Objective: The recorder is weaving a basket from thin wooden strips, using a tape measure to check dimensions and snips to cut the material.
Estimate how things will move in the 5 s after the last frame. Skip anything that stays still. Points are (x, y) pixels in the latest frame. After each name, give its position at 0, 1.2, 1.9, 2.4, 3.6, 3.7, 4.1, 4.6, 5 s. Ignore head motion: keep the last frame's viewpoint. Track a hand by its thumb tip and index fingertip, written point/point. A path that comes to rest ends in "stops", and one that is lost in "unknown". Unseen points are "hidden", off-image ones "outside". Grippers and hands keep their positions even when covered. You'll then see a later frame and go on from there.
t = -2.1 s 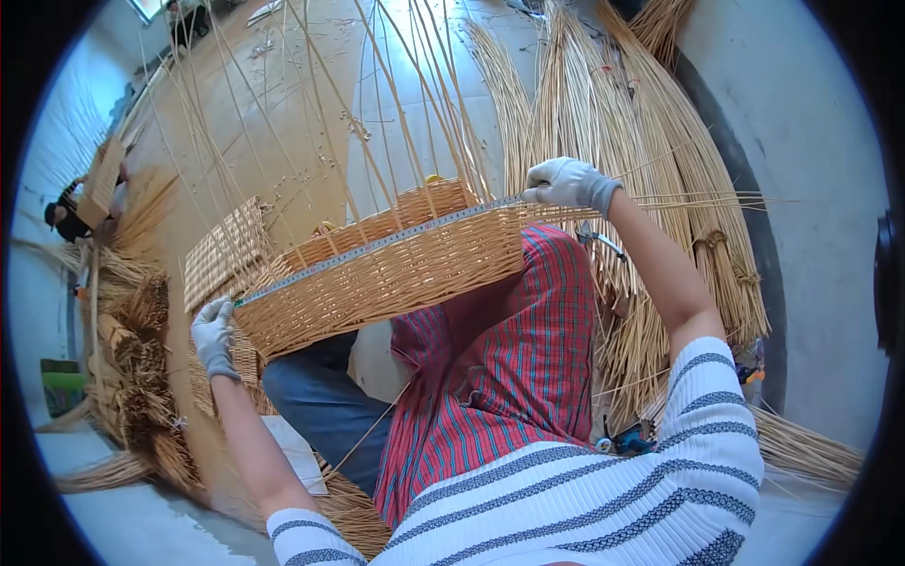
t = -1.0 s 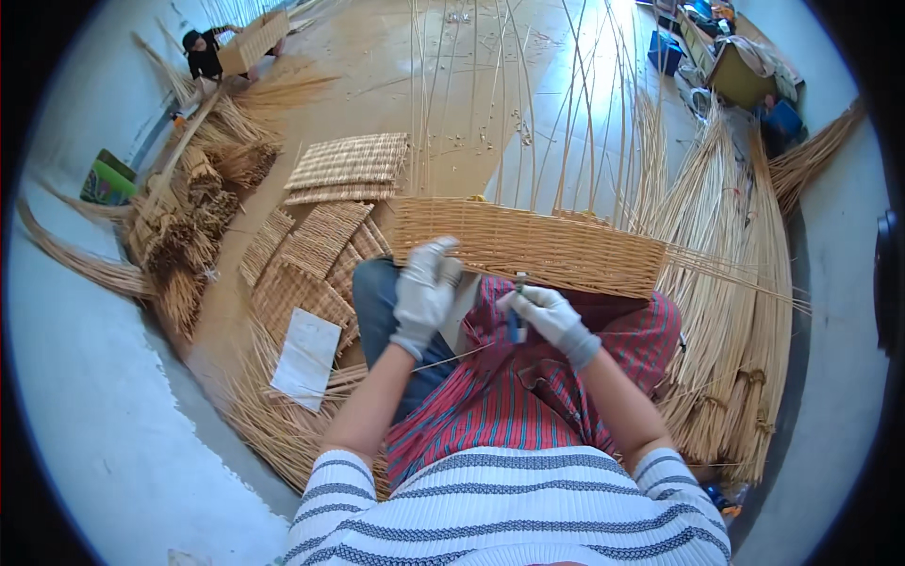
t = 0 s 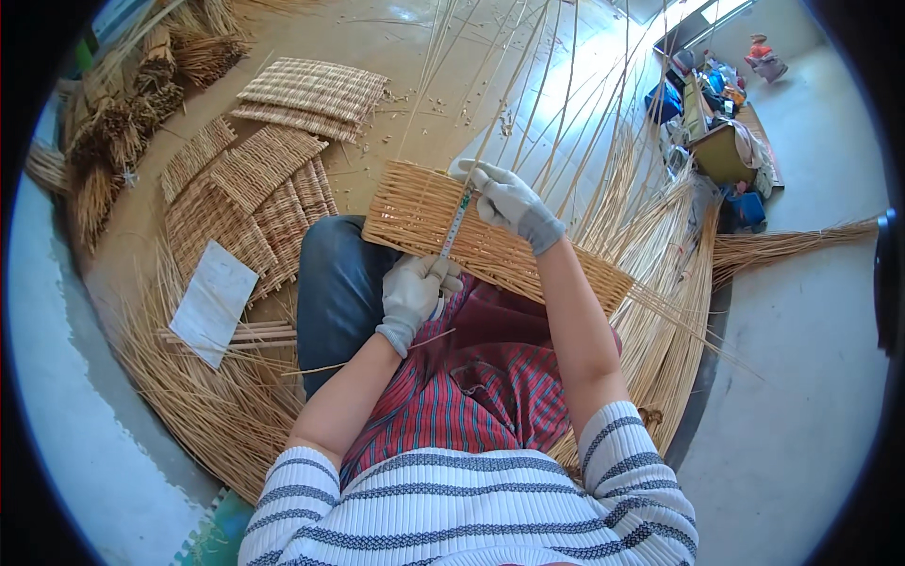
blue tape measure: (436, 294) (432, 299) (453, 304) (458, 306) (483, 318) (483, 319) (483, 319) (496, 325) (505, 330)
left hand: (443, 259)/(456, 269) (437, 266)/(448, 272) (457, 272)/(466, 279) (466, 275)/(476, 283) (488, 286)/(497, 290) (488, 285)/(497, 289) (488, 286)/(497, 290) (502, 292)/(509, 296) (510, 296)/(516, 301)
right hand: (475, 168)/(462, 165) (471, 174)/(467, 158) (509, 163)/(517, 141) (498, 183)/(494, 173) (525, 195)/(521, 183) (523, 199)/(519, 185) (521, 201)/(513, 192) (565, 185)/(572, 174) (542, 208)/(536, 199)

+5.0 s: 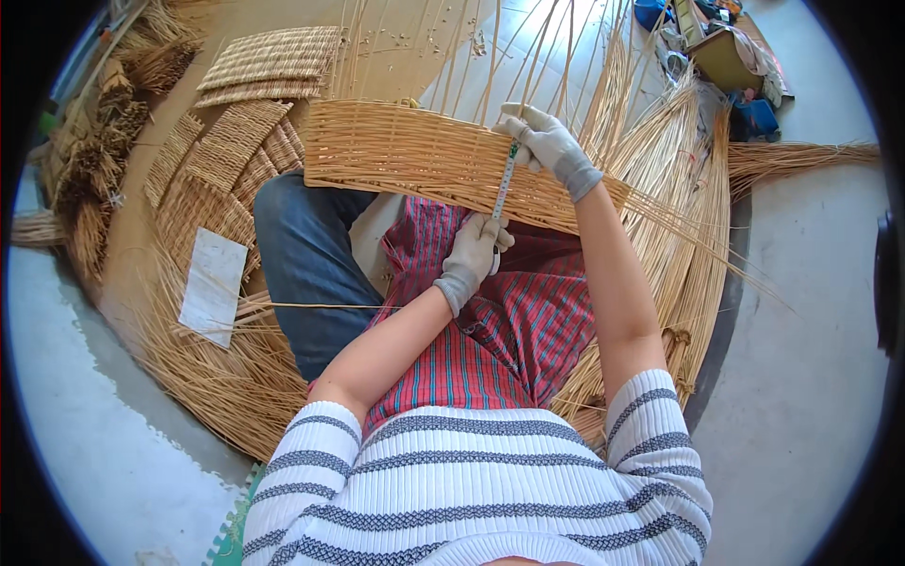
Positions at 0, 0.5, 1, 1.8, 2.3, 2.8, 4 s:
rectangular wicker basket: (464, 163) (466, 161) (465, 169) (483, 167) (479, 168) (466, 89) (537, 153)
blue tape measure: (493, 256) (491, 250) (483, 254) (492, 260) (589, 297) (644, 177) (636, 193)
left hand: (495, 218)/(504, 223) (494, 220)/(503, 223) (483, 219)/(491, 222) (501, 234)/(507, 234) (591, 201)/(587, 165) outside (406, 66)/(437, 78)
right hand: (511, 117)/(505, 110) (511, 122)/(504, 118) (499, 127)/(498, 124) (531, 214)/(527, 199) (619, 286)/(601, 278) (671, 150)/(644, 140) (662, 169)/(635, 168)

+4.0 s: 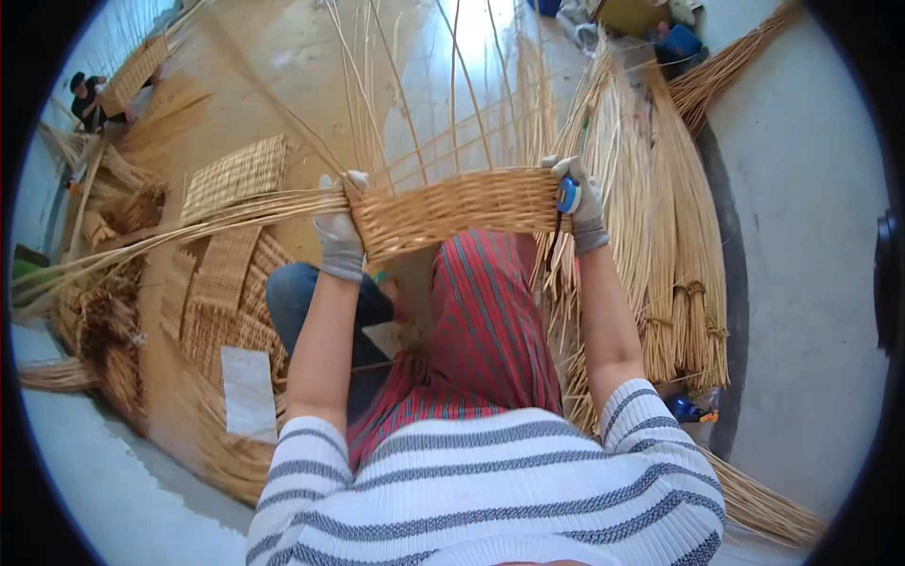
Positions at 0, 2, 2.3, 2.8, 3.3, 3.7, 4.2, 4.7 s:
rectangular wicker basket: (455, 207) (423, 239) (428, 238) (424, 236) (420, 231) (429, 236) (431, 226) (435, 226)
blue tape measure: (567, 195) (542, 382) stops
left hand: (327, 178)/(355, 178) (393, 294)/(358, 271) (313, 284)/(306, 282) (323, 288)/(315, 282) (324, 288)/(318, 286) (340, 312)/(323, 272) (279, 263)/(290, 242) (368, 249)/(354, 226)
right hand: (581, 162)/(557, 173) (487, 266)/(482, 210) (419, 309)/(408, 292) (350, 252)/(343, 238) (345, 252)/(341, 238) (340, 399)/(324, 390) (453, 212)/(440, 235) (456, 198)/(448, 176)

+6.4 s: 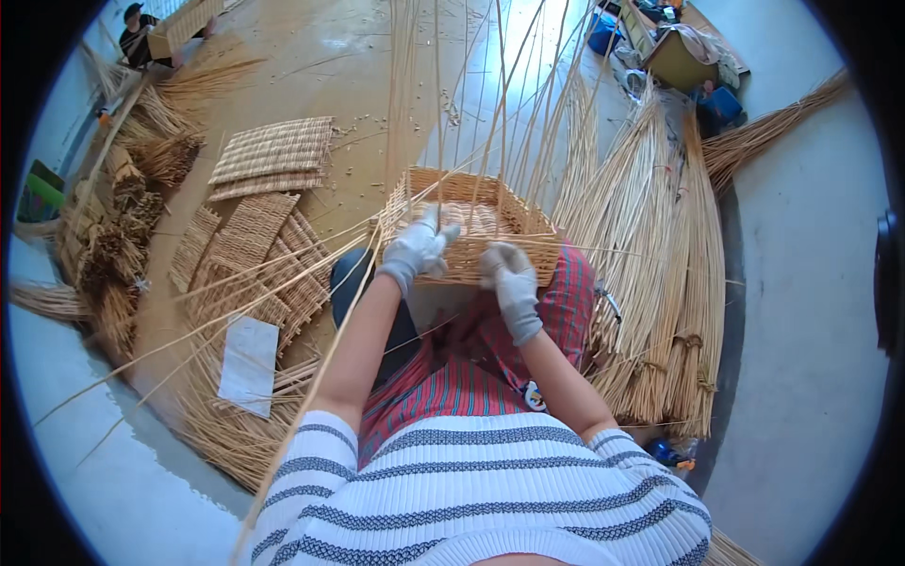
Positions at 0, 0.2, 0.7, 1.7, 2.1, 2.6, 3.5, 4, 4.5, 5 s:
rectangular wicker basket: (467, 228) (473, 228) (468, 231) (484, 233) (482, 233) (477, 235) (471, 229) stops
left hand: (452, 234)/(444, 229) (463, 223)/(457, 227) (508, 261)/(509, 216) (373, 269)/(363, 255) (395, 277)/(375, 243) (402, 267)/(375, 244) (429, 235)/(427, 239) (439, 220)/(429, 206) (484, 223)/(477, 232) (497, 201)/(465, 185)
right hand: (487, 254)/(489, 242) (487, 183)/(498, 153) (558, 197)/(562, 182) (387, 257)/(383, 237) (395, 172)/(429, 162) (402, 187)/(410, 156) (494, 232)/(500, 217) (531, 239)/(530, 225) (501, 172)/(500, 139) (566, 236)/(568, 230)

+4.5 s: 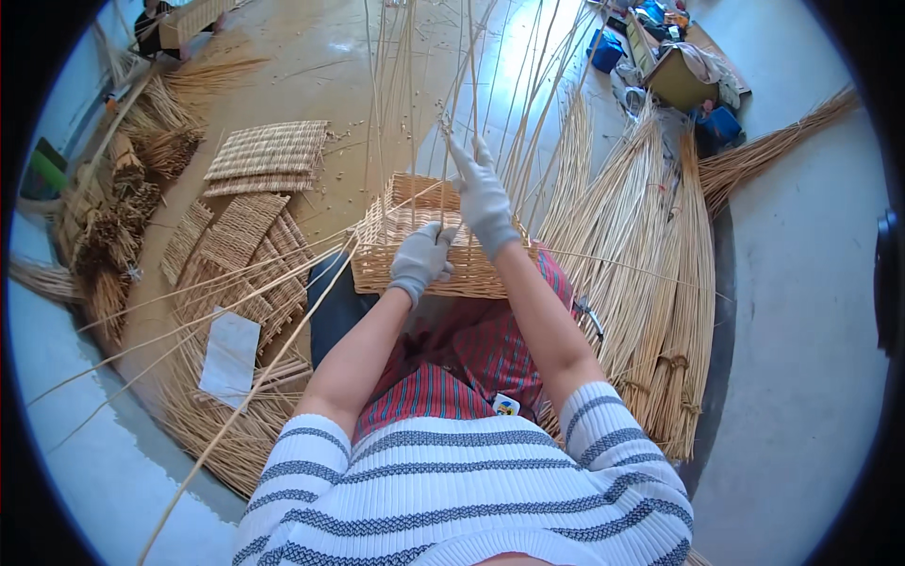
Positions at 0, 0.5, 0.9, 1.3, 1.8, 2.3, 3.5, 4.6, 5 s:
left hand: (457, 232)/(450, 241) (469, 210)/(439, 193) (497, 277)/(515, 241) (355, 256)/(352, 255) (345, 264)/(347, 244) (375, 257)/(367, 236) (426, 234)/(416, 232) (352, 249)/(345, 243) (362, 272)/(361, 262)
right hand: (475, 181)/(475, 148) (538, 248)/(541, 242) (550, 235)/(559, 219) (489, 264)/(487, 250) (329, 314)/(324, 296) (453, 254)/(441, 254) (481, 195)/(482, 181) (408, 283)/(397, 265) (423, 274)/(417, 267)

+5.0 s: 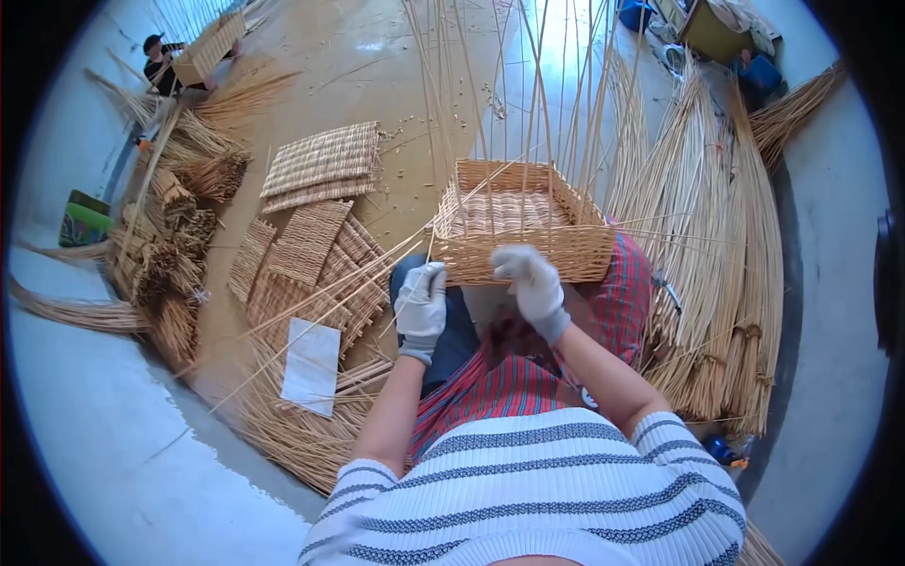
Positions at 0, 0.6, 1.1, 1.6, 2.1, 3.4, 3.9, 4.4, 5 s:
left hand: (444, 271)/(442, 262) (486, 270)/(487, 222) (520, 220)/(520, 201) (544, 211)/(522, 199) (584, 250)/(597, 217) (444, 257)/(445, 227) (449, 230)/(445, 229) (486, 263)/(480, 241) (556, 260)/(561, 215)
right hand: (508, 267)/(500, 261) (558, 215)/(558, 185) (571, 244)/(565, 234) (623, 213)/(624, 201) (635, 195)/(640, 188) (463, 298)/(455, 283) (474, 171)/(474, 127) (572, 227)/(573, 218) (589, 195)/(593, 171)

